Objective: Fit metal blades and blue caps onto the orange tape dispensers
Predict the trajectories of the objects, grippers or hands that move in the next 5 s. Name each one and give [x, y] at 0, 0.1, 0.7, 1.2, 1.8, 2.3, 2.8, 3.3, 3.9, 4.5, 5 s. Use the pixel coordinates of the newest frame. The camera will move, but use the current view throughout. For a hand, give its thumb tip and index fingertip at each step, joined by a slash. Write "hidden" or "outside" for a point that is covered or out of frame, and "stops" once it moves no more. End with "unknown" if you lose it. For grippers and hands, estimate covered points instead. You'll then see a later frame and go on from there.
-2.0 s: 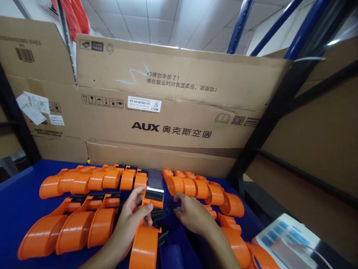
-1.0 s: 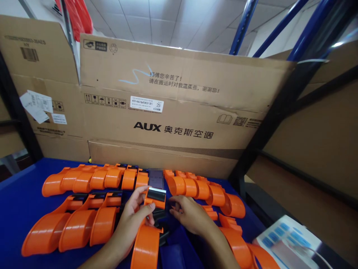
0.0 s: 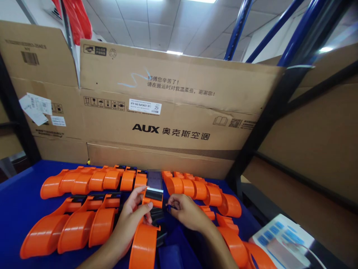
orange tape dispenser: [146, 232] [147, 232] [150, 232] [150, 233] [151, 243] [150, 246] [145, 241] [146, 240] [150, 240] [158, 231] [162, 223]
small blue cap: [169, 207] [170, 204] [164, 205] [161, 208] [169, 220] [158, 211] [147, 203] [146, 205] [149, 208] [147, 204] [142, 198]
long blue cover: hidden hidden hidden hidden hidden hidden hidden [168, 233] [166, 217] [163, 199] [167, 201]
left hand: [152, 200]/[148, 187] [153, 201]/[148, 188] [154, 197]/[147, 183] [155, 202]/[148, 191] [165, 223]/[162, 194] [161, 213]/[162, 195] [149, 206]/[153, 196] [148, 206]/[152, 194] [151, 210]/[156, 197] [148, 207]/[149, 190] [147, 201]/[143, 186]
right hand: [172, 209]/[170, 208] [172, 203]/[171, 204] [162, 204]/[169, 210] [160, 207]/[168, 214] [169, 205]/[161, 193] [165, 197]/[162, 197] [174, 245]/[182, 245] [175, 222]/[178, 229] [175, 194]/[177, 202] [168, 204]/[169, 198] [168, 206]/[166, 193]

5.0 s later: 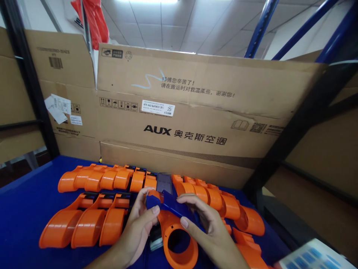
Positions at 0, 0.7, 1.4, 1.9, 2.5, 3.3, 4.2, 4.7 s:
orange tape dispenser: [173, 232] [155, 199] [155, 199] [156, 198] [181, 214] hidden [37, 229] [37, 229]
orange tape dispenser: [108, 179] [108, 179] [108, 179] [108, 179] [108, 179] [108, 179] [109, 166] [110, 159]
long blue cover: [179, 208] [174, 212] [171, 212] [175, 211] [190, 186] hidden hidden hidden
left hand: [158, 206]/[154, 189] [154, 206]/[151, 183] [157, 202]/[150, 189] [151, 203]/[149, 182] [184, 238]/[180, 196] unknown
right hand: [181, 214]/[179, 199] [175, 223]/[175, 195] [175, 225]/[171, 198] [178, 223]/[179, 195] [193, 203]/[189, 187] [220, 194]/[202, 191] [220, 193]/[201, 190] [217, 194]/[202, 189]

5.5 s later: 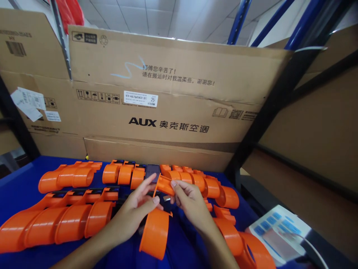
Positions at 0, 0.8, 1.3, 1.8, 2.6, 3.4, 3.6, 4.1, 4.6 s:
orange tape dispenser: [157, 223] [145, 222] [148, 221] [147, 220] [144, 218] [152, 222] [152, 223] [138, 218] [136, 221]
metal blade: [167, 198] [169, 198] [170, 189] [168, 179] [165, 180] [158, 185] [160, 186] [148, 176] [150, 179]
left hand: [156, 197]/[155, 174] [146, 190]/[145, 177] [148, 191]/[146, 177] [148, 190]/[147, 178] [144, 186]/[144, 176] [152, 198]/[149, 181] [153, 198]/[151, 181] [138, 182]/[138, 174] [140, 184]/[140, 175]
right hand: [172, 180]/[172, 197] [174, 197]/[174, 199] [172, 190]/[171, 193] [171, 179]/[170, 186] [170, 179]/[166, 186] [166, 193]/[158, 188] [171, 195]/[161, 186] [182, 195]/[176, 194] [167, 193]/[158, 190]

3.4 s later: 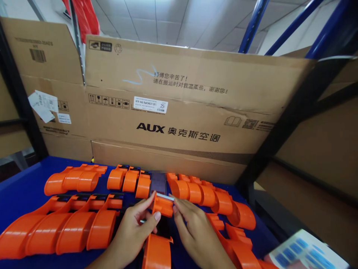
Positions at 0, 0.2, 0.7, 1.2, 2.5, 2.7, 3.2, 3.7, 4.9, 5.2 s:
orange tape dispenser: [158, 239] [158, 241] [143, 234] [142, 238] [158, 236] [159, 238] [160, 240] [150, 248] [151, 241] [151, 241]
metal blade: [165, 197] [167, 198] [155, 185] [156, 188] [158, 193] [161, 195] [159, 195] [158, 198] [156, 196] [156, 196]
black plastic blade holder: hidden hidden hidden hidden [169, 199] [164, 200] [160, 201] [158, 203] [155, 202] [155, 202]
left hand: [159, 211]/[155, 191] [160, 211]/[157, 191] [145, 193]/[143, 182] [147, 195]/[146, 183] [158, 207]/[155, 192] [160, 209]/[156, 193] [159, 211]/[156, 195] [157, 208]/[155, 196] [155, 206]/[151, 197] [155, 207]/[150, 196]
right hand: [174, 207]/[165, 200] [179, 209]/[168, 198] [191, 209]/[184, 207] [174, 206]/[164, 201] [177, 203]/[172, 195] [174, 205]/[169, 198] [170, 207]/[164, 198] [185, 218]/[178, 216] [173, 208]/[176, 206] [169, 213]/[175, 220]

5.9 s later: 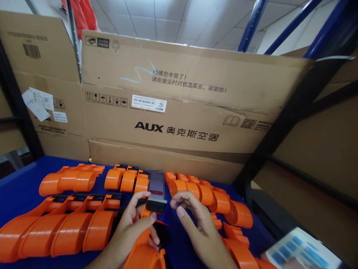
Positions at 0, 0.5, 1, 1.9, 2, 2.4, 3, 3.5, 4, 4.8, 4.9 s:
orange tape dispenser: [145, 247] [152, 254] [145, 250] [149, 254] [153, 259] [155, 254] [166, 238] [165, 238] [148, 207] stops
small blue cap: [166, 214] [163, 227] [151, 210] [150, 210] [154, 221] [148, 221] [144, 212] [145, 219] hidden hidden hidden
long blue cover: hidden hidden [179, 256] [176, 246] [176, 237] [172, 230] [172, 206] [171, 212] [166, 220] [161, 222] [162, 222]
left hand: [156, 209]/[151, 195] [164, 231]/[168, 206] [152, 209]/[159, 200] [152, 212]/[160, 205] [155, 221]/[163, 207] [147, 220]/[154, 201] [143, 214]/[141, 192] [147, 222]/[142, 190] [147, 224]/[142, 193] [148, 214]/[139, 201] [147, 213]/[139, 201]
right hand: [175, 209]/[173, 203] [168, 217]/[168, 209] [177, 207]/[177, 215] [190, 225]/[183, 225] [188, 217]/[185, 217] [177, 206]/[176, 206] [175, 212]/[174, 198] [170, 218]/[169, 201] [164, 232]/[166, 201] [161, 232]/[159, 200] [161, 233]/[159, 200]

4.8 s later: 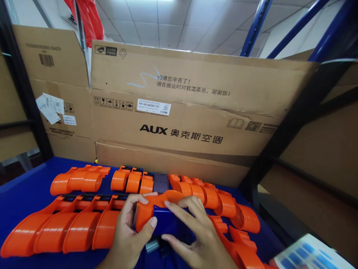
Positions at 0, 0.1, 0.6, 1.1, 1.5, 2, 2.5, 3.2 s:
orange tape dispenser: [154, 207] [154, 206] [182, 213] [148, 208] [104, 170] [104, 177] [104, 181] [104, 181]
orange tape dispenser: [93, 180] [93, 180] [93, 180] [93, 180] [91, 180] [89, 180] [88, 180] [170, 241]
long blue cover: [168, 223] [168, 223] [184, 192] [171, 188] hidden hidden hidden hidden
left hand: [154, 215]/[146, 202] [153, 214]/[145, 202] outside/[172, 205] [141, 218]/[149, 218] [94, 180]/[113, 166] [100, 185]/[119, 168] [88, 187]/[103, 167] outside/[197, 247]
right hand: [167, 233]/[165, 201] [167, 234]/[165, 201] [194, 210]/[188, 186] [201, 202]/[180, 193] [213, 192]/[188, 189] [214, 191]/[189, 192] [216, 191]/[190, 191] [185, 194]/[183, 208]

